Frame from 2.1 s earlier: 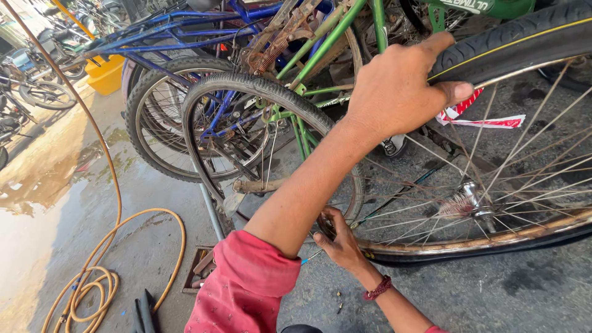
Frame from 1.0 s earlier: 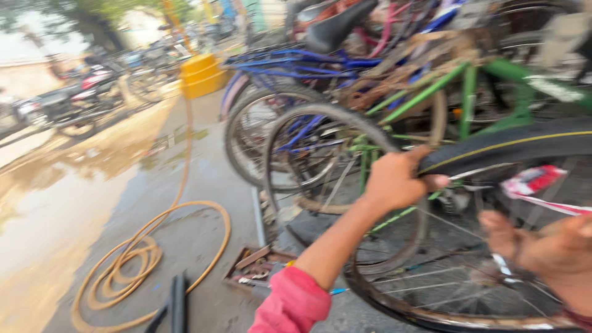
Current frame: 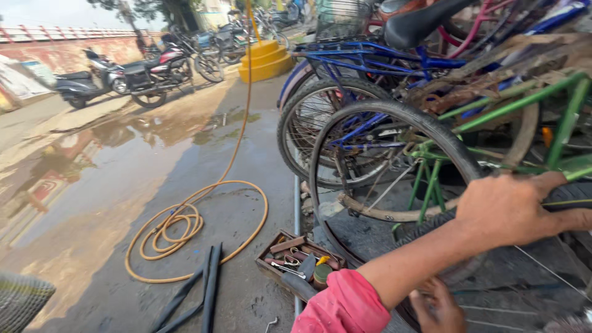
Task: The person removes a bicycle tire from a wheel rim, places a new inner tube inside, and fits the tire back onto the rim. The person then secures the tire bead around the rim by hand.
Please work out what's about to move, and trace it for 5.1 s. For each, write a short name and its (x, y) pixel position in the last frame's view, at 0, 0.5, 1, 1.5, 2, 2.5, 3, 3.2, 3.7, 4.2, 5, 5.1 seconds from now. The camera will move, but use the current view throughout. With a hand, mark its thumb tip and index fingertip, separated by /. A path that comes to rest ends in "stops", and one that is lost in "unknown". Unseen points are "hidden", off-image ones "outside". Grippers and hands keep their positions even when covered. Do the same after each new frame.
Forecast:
bicycle wheel with yellow-striped black tire: (536, 287) outside outside outside outside outside outside outside outside outside outside outside
left hand: outside/(565, 189) outside (529, 276)/(516, 237) (536, 263)/(542, 236) (583, 229)/(560, 188) (535, 230)/(515, 200) (561, 224)/(516, 202) (560, 205)/(513, 199) (550, 219)/(507, 215) outside/(548, 199) (522, 231)/(487, 199) (520, 232)/(484, 201)
right hand: (412, 280)/(431, 255) (469, 267)/(488, 250) outside outside (471, 300)/(490, 293) (457, 311)/(450, 276) (458, 287)/(448, 253) (470, 272)/(475, 252) (441, 256)/(445, 246) outside (467, 302)/(442, 253) (463, 300)/(436, 255)

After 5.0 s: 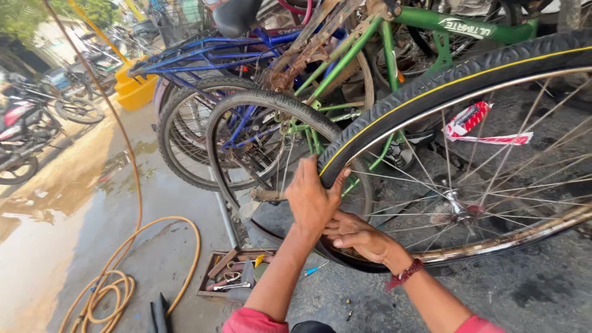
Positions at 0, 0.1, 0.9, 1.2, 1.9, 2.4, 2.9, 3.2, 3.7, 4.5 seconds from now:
bicycle wheel with yellow-striped black tire: (455, 190) (455, 188) (449, 188) (459, 178) (451, 187) (467, 197) (478, 193) (477, 199) (466, 207) (465, 206)
left hand: (349, 170)/(318, 156) (348, 172)/(317, 158) (331, 160)/(317, 167) (332, 165)/(314, 162) (342, 196)/(342, 165) (361, 212)/(366, 180) (381, 158)/(357, 114) (382, 152)/(357, 109) (358, 175)/(333, 146) (341, 151)/(317, 163)
right hand: (336, 246)/(312, 213) (334, 246)/(309, 218) (324, 233)/(319, 207) (373, 205)/(383, 160) (344, 205)/(347, 178) (327, 214)/(341, 191) (439, 171)/(493, 133) (345, 220)/(353, 190) (344, 241)/(320, 213) (305, 251)/(305, 219)

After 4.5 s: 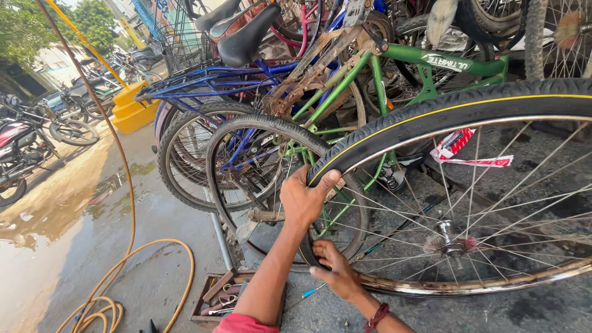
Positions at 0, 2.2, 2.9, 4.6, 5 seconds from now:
bicycle wheel with yellow-striped black tire: (450, 222) (358, 225) (432, 215) hidden hidden
left hand: (340, 173)/(317, 184) (347, 201)/(321, 175) (343, 213)/(313, 190) unknown
right hand: (306, 268)/(305, 237) (334, 191)/(342, 156) (432, 278)/(435, 209) unknown

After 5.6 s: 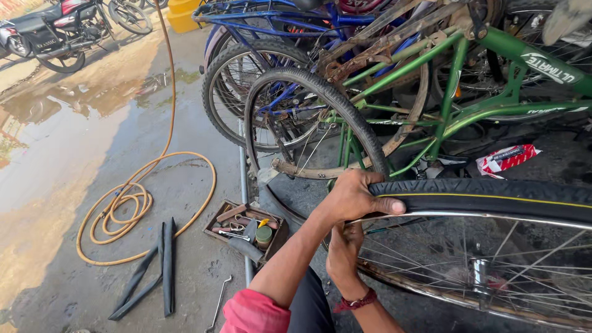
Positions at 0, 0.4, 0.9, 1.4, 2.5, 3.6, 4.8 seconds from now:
bicycle wheel with yellow-striped black tire: (479, 264) (491, 255) (517, 264) (513, 243) (474, 237) (468, 228) (476, 227)
left hand: (404, 214)/(385, 198) (379, 218)/(360, 199) (383, 219)/(369, 218) (414, 215)/(375, 202) (391, 203)/(365, 192) (385, 181)/(372, 172) (445, 173)/(422, 144)
right hand: (338, 217)/(338, 212) (371, 252)/(376, 236) (362, 235)/(353, 223) (355, 249)/(366, 235) (346, 257)/(326, 232) (388, 233)/(390, 212) (370, 203)/(388, 180)

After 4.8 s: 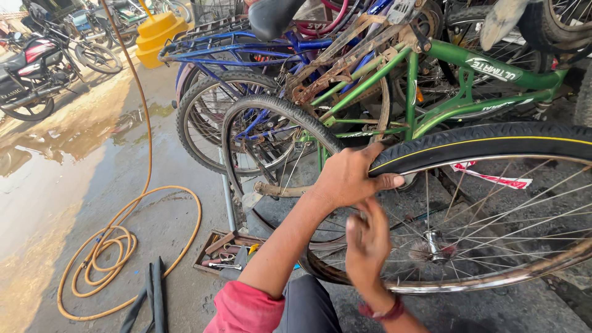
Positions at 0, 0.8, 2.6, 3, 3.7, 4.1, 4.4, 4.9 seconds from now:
bicycle wheel with yellow-striped black tire: (439, 231) (429, 232) hidden (290, 242) (356, 249) (356, 256) (361, 248) (364, 250)
small metal tire lever: hidden hidden hidden hidden (276, 264) (255, 260) (205, 261) (258, 263)
left hand: (404, 184)/(382, 158) (385, 190)/(367, 158) unknown
right hand: (344, 219)/(358, 195) (324, 250)/(307, 220) (215, 269)/(216, 262) (205, 240)/(207, 238) (271, 263)/(267, 261) (250, 258)/(245, 260) (218, 242)/(205, 239) (176, 283)/(200, 269)

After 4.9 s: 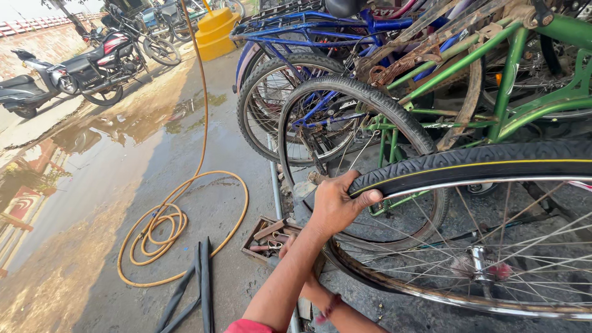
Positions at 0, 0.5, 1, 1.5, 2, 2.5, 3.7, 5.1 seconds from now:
bicycle wheel with yellow-striped black tire: (479, 250) (512, 271) (501, 259) (505, 264) (506, 263) (502, 254) (505, 263) (491, 260)
small metal tire lever: (331, 250) (382, 260) (370, 259) (379, 259) (370, 261) (366, 265) (295, 231) (348, 233)
left hand: (386, 196)/(357, 190) (386, 228)/(370, 200) (378, 223)/(360, 200) (382, 231)/(365, 204) (383, 238)/(364, 210) (366, 219)/(353, 210) (379, 219)/(368, 211) (376, 209)/(359, 190)
right hand: (256, 257)/(276, 247) (360, 248)/(353, 234) (354, 251)/(347, 247) (359, 268)/(345, 247) (356, 276)/(337, 260) (369, 266)/(357, 240) (313, 214)/(297, 210) (352, 242)/(345, 236)

